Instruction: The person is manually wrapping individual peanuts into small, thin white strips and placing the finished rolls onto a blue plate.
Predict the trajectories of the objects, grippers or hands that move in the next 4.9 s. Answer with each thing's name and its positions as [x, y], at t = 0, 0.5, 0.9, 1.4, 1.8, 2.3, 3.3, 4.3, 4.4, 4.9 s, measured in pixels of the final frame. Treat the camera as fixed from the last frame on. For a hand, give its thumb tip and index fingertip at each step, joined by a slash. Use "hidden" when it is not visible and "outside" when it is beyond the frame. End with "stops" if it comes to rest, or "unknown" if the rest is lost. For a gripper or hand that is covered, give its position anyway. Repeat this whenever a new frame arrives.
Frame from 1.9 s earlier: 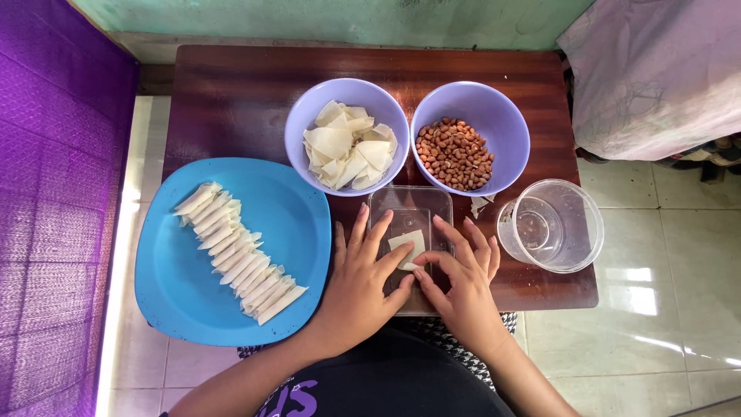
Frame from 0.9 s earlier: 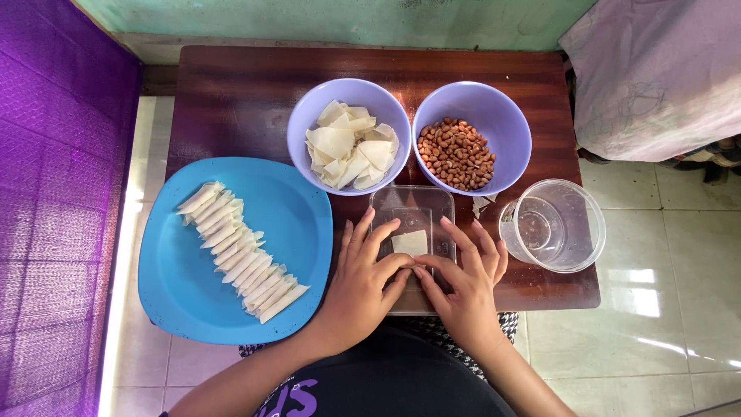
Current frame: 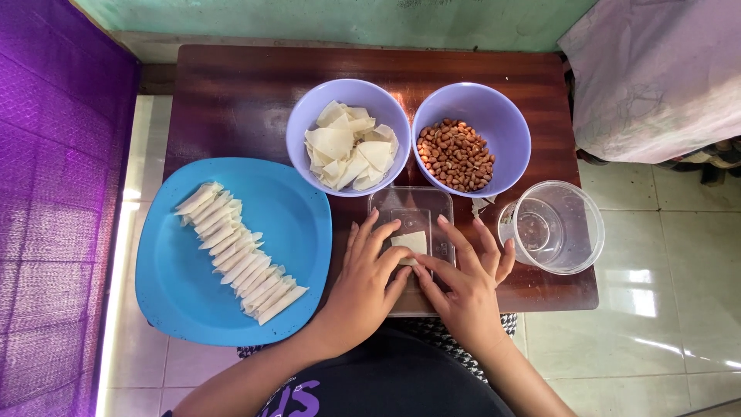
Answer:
right hand: [418, 268]/[414, 261] [420, 269]/[417, 263] [419, 265]/[418, 261] [420, 260]/[416, 254] [419, 269]/[414, 261] [421, 264]/[417, 259] [521, 242]/[523, 249] [426, 269]/[411, 254] [422, 266]/[404, 251] [434, 267]/[423, 257]

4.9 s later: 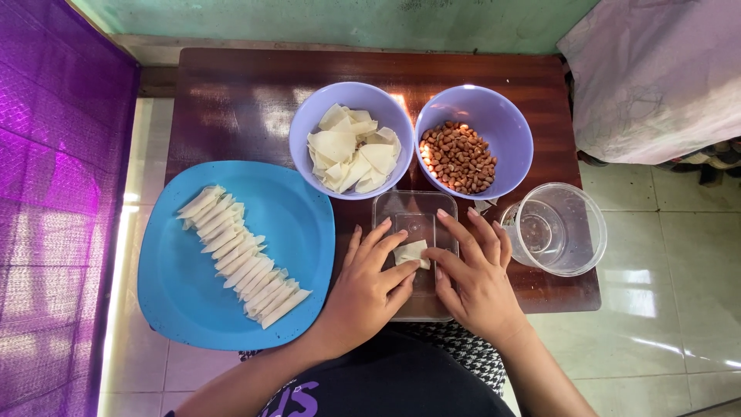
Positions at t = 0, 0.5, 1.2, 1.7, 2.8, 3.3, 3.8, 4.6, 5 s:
right hand: [437, 269]/[425, 259] [498, 255]/[488, 238] [456, 273]/[440, 248] [438, 277]/[407, 251] [437, 272]/[416, 245] [422, 268]/[423, 260] [421, 279]/[419, 264] [419, 273]/[418, 256] [423, 266]/[418, 255]

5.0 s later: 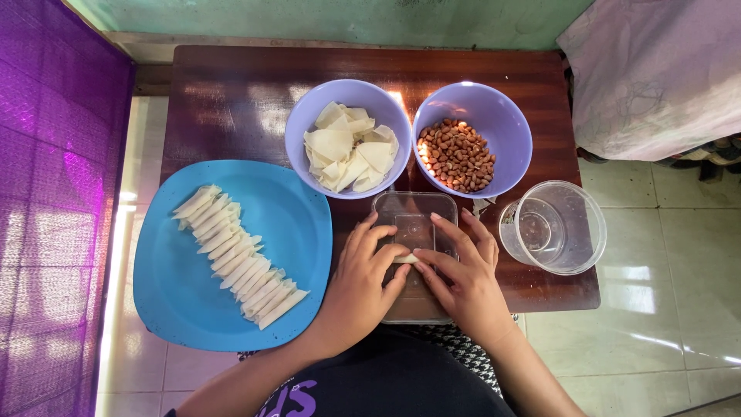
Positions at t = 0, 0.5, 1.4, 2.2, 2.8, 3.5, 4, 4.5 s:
small white wrapper roll: [408, 258] [407, 256] [408, 255] [412, 260] [410, 262] [410, 266] [416, 270] [428, 291]
left hand: [407, 266]/[405, 256] [403, 262]/[404, 254] [401, 259]/[402, 253] [413, 270]/[412, 252] [410, 267]/[410, 261] [415, 270]/[411, 265] [416, 275]/[416, 273] [424, 301]/[427, 283]
right hand: [420, 266]/[416, 255] [420, 263]/[416, 252] [418, 264]/[414, 250] [423, 268]/[417, 260] [419, 280]/[421, 248] [420, 275]/[420, 264] [424, 280]/[425, 272] [432, 300]/[435, 287]

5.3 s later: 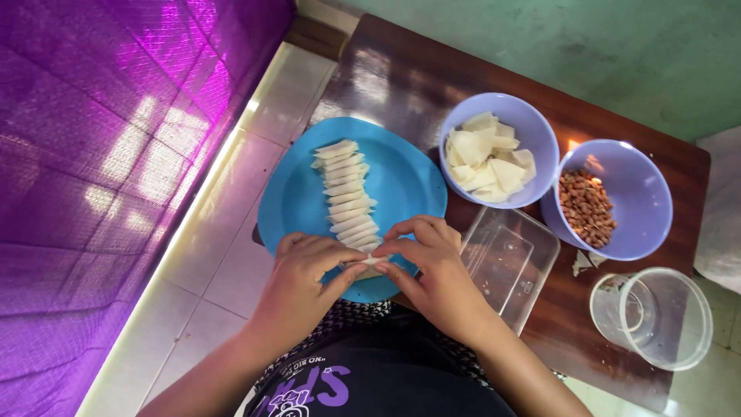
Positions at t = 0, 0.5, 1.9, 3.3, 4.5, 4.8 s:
left hand: [367, 269]/[367, 262] [356, 263]/[356, 261] [360, 265]/[359, 256] [489, 147]/[484, 143] [483, 137]/[496, 135] [492, 144]/[524, 125]
right hand: [377, 266]/[372, 256] [367, 261]/[367, 254] [371, 261]/[368, 252] [530, 150]/[525, 131] [542, 155]/[518, 122] [540, 160]/[532, 118]

